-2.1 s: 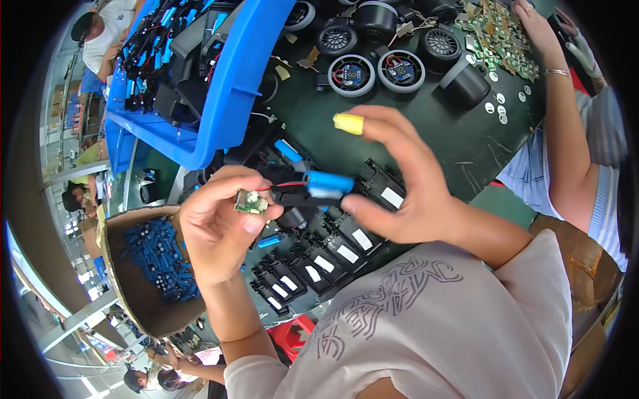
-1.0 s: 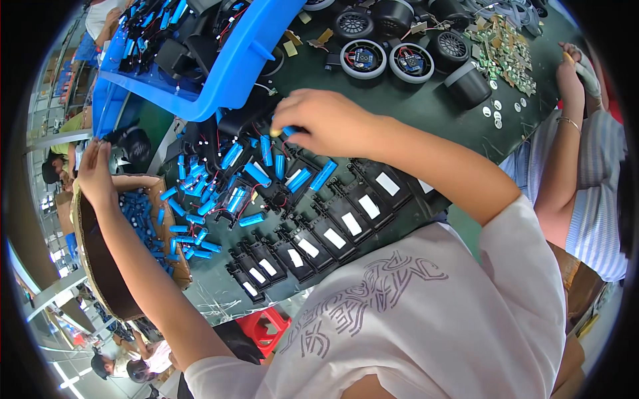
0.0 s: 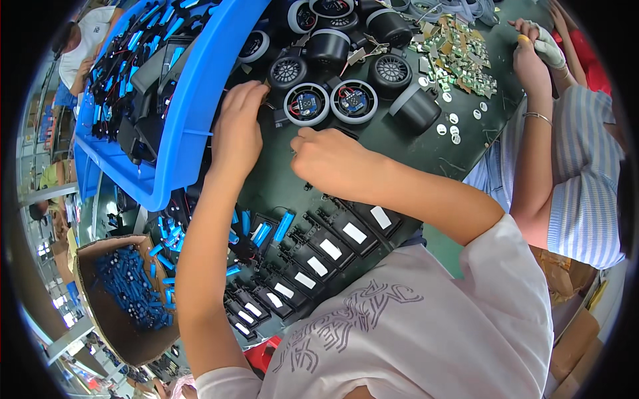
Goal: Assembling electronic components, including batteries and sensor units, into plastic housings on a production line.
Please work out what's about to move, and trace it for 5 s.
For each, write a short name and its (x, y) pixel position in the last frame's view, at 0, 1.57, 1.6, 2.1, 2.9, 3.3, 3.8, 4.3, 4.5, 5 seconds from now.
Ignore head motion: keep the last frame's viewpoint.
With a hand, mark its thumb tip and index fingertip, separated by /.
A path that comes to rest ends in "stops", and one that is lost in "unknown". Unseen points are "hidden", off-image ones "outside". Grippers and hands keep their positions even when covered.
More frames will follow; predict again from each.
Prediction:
black wheel unit with grey rim and circuit board: (307, 104) hidden hidden (268, 188) (260, 233) (243, 292) (123, 229) hidden hidden hidden
black housing with blue battery: hidden hidden hidden (292, 159) (230, 227) (210, 282) hidden hidden hidden hidden
black wheel unit with grey rim and circuit board: (353, 101) (353, 101) (353, 101) (353, 101) (353, 101) (353, 101) (353, 101) (353, 101) (353, 101) (293, 164)
left hand: (253, 111)/(264, 94) (248, 177)/(239, 159) (248, 176)/(239, 159) (242, 172)/(231, 163) (212, 288)/(190, 253) (178, 321)/(154, 294) (90, 232)/(82, 227) (214, 164)/(229, 139) (347, 99)/(369, 75) (299, 163)/(304, 150)
right hand: (315, 169)/(312, 165) (262, 169)/(262, 163) (262, 169)/(260, 162) (270, 168)/(250, 135) (277, 263)/(225, 201) (243, 328)/(216, 253) (237, 208)/(253, 195) (233, 186)/(229, 176) (376, 108)/(370, 100) (413, 108)/(411, 99)

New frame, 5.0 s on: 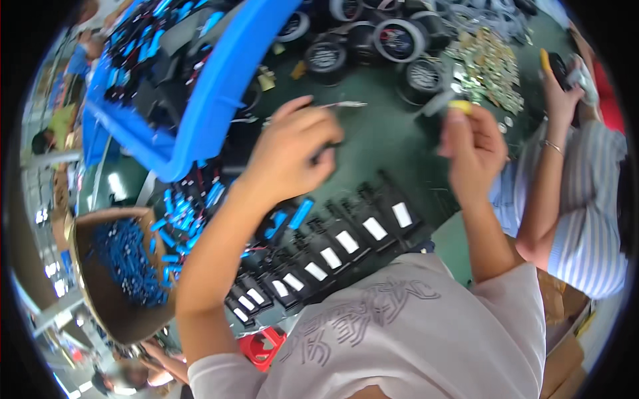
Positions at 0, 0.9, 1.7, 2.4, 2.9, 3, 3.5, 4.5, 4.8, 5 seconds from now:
black wheel unit with grey rim and circuit board: (321, 150) hidden hidden (298, 167) (297, 176) (299, 178) (275, 181) (318, 109) (318, 109) (305, 109)
blue battery with wire lead: hidden hidden (359, 163) (395, 204) (407, 213) (407, 215) (337, 238) (396, 143) (398, 146) (400, 147)
black plastic housing with white pad: (401, 213) (401, 213) (401, 213) (401, 213) (401, 213) (401, 213) (329, 243) (389, 142) (369, 158) (391, 141)
left hand: (328, 150)/(336, 137) (285, 155)/(284, 134) (312, 148)/(313, 134) (341, 198)/(369, 192) (346, 215)/(368, 200) (350, 219)/(371, 201) (289, 267)/(305, 249) (308, 175)/(332, 157) (327, 158)/(345, 133) (302, 155)/(312, 140)
right hand: (450, 113)/(448, 104) (305, 146)/(303, 139) (337, 166)/(327, 145) (390, 212)/(403, 213) (317, 180)/(275, 182) (321, 180)/(281, 181) (292, 184)/(276, 148) (403, 162)/(415, 131) (374, 172)/(362, 145) (378, 158)/(379, 123)

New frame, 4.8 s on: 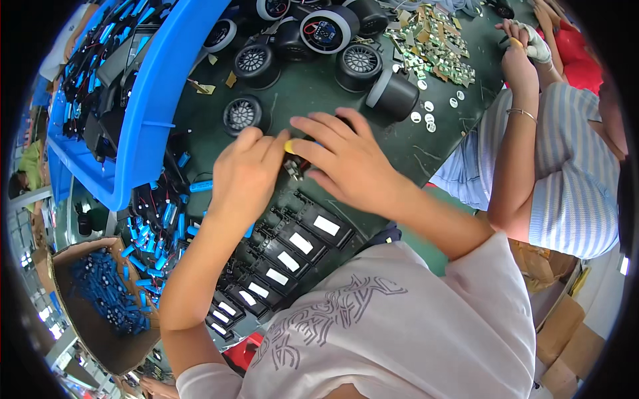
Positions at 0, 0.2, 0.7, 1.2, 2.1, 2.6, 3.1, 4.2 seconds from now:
black wheel unit with grey rim and circuit board: (243, 116) (232, 118) (224, 123) (228, 130) (226, 126) (220, 123) (241, 137) (247, 120)
blue battery with wire lead: (339, 137) (340, 138) (326, 139) (309, 141) (287, 156) (280, 156) (259, 185) (239, 184)
black plastic housing with white pad: (306, 155) (328, 133) (315, 137) (301, 141) (281, 160) (281, 158) (258, 189) (227, 198)
left hand: (268, 161)/(282, 134) (243, 163)/(250, 147) (249, 187)/(261, 168) (251, 161)/(252, 145) (250, 160)/(249, 143) (251, 151)/(245, 140) (245, 185)/(258, 163) (211, 197)/(219, 166)
right hand: (317, 168)/(297, 143) (319, 153)/(314, 117) (314, 143)/(315, 135) (280, 151)/(284, 138) (265, 154)/(264, 146) (272, 169)/(259, 133) (253, 165)/(215, 126) (260, 80)/(232, 133)

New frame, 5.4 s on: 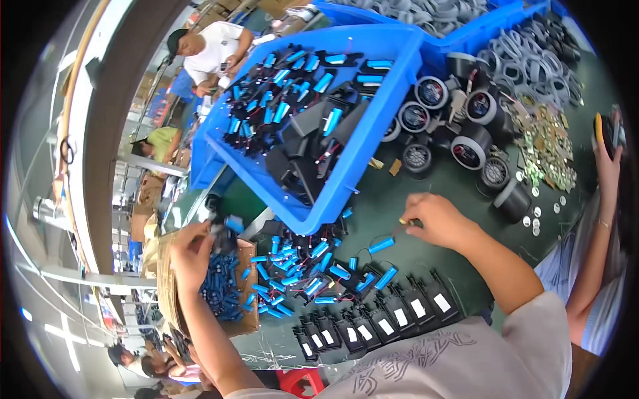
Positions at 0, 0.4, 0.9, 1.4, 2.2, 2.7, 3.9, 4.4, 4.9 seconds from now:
black wheel unit with grey rim and circuit board: (222, 237) (217, 227) (213, 215) (213, 215) (213, 215) hidden hidden hidden hidden
black wheel unit with grey rim and circuit board: (416, 159) (416, 159) (412, 180) (349, 207) (374, 218) (372, 222) (381, 236) (403, 227) (391, 220)
blue battery with wire lead: (381, 244) (379, 229) (438, 256) (463, 239) hidden hidden (438, 299) (438, 274) (421, 270)
black plastic housing with white pad: (441, 302) (441, 302) (441, 302) (441, 302) (441, 302) (441, 302) (441, 302) (435, 277) (419, 274)
left hand: (208, 240)/(206, 224) (229, 191)/(219, 181) (407, 195)/(413, 175) (396, 212)/(403, 185) (401, 234)/(402, 218) (412, 239)/(415, 230) (399, 286)/(418, 280) (395, 275)/(421, 264) (386, 260)/(407, 250)
right hand: (406, 230)/(405, 222) (394, 223)/(397, 215) (460, 216)/(454, 201) (462, 226)/(461, 221) (417, 234)/(419, 228) (423, 243)/(425, 238) (414, 256)/(394, 223) (401, 233)/(391, 199) (398, 227)/(396, 204)

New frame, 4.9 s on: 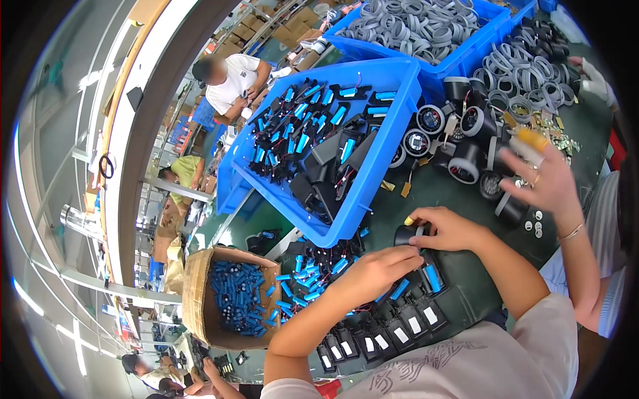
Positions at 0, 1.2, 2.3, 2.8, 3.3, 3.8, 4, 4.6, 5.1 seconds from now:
black wheel unit with grey rim and circuit board: (407, 237) (249, 239) (249, 239) (249, 239) (249, 239) (249, 239) (249, 239) hidden hidden
black wheel unit with grey rim and circuit board: hidden (461, 197) (458, 188) (437, 200) (439, 204) (437, 205) (436, 208) stops
blue battery with wire lead: (432, 278) (258, 245) (258, 245) hidden hidden hidden hidden hidden hidden
black plastic housing with white pad: (430, 281) (256, 247) (256, 247) hidden hidden hidden hidden hidden hidden
left hand: (401, 270)/(420, 260) (384, 270)/(390, 260) (445, 226)/(454, 212) (423, 220)/(420, 218) (434, 232)/(435, 218) (447, 230)/(447, 222) (452, 240)/(452, 228) (438, 237)/(442, 216) (433, 238)/(436, 228)
right hand: (413, 243)/(412, 222) (417, 256)/(409, 246) (471, 231)/(471, 228) (467, 230)/(469, 205) (464, 221)/(469, 215) (457, 240)/(458, 234) (459, 237)/(460, 233) (452, 240)/(451, 233) (444, 241)/(444, 236)

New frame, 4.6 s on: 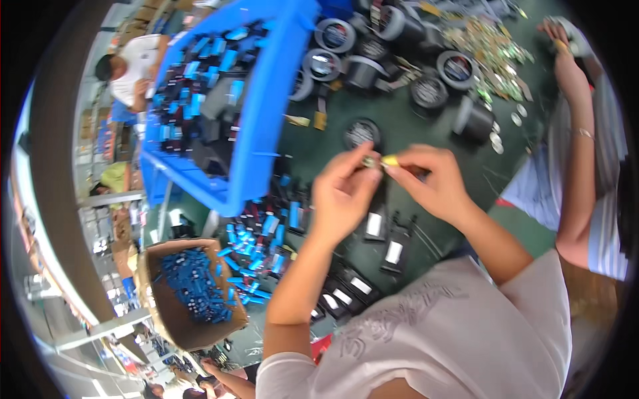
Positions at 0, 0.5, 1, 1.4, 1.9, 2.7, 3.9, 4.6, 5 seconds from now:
black wheel unit with grey rim and circuit board: (362, 136) (366, 141) (359, 136) (355, 148) (345, 146) (322, 213) (190, 203) (185, 206) (185, 206)
blue battery with wire lead: hidden hidden (404, 184) (379, 221) (366, 223) (351, 265) (198, 183) (196, 187) hidden
black plastic housing with white pad: (374, 223) (374, 223) (374, 223) (374, 223) (374, 223) (351, 257) (199, 185) (195, 189) hidden
left hand: (374, 171)/(372, 145) (368, 173)/(369, 161) (361, 172)/(359, 165) (338, 207)/(355, 199) (339, 210)/(353, 200) (300, 273)/(328, 254) (186, 193)/(186, 186) (176, 198)/(166, 190) (259, 303)/(240, 295)
right hand: (391, 171)/(389, 164) (381, 174)/(380, 168) (397, 192)/(385, 163) (367, 220)/(372, 215) (365, 167)/(350, 116) (347, 186)/(347, 161) (374, 175)/(368, 192) (397, 178)/(383, 167) (391, 287)/(369, 253)

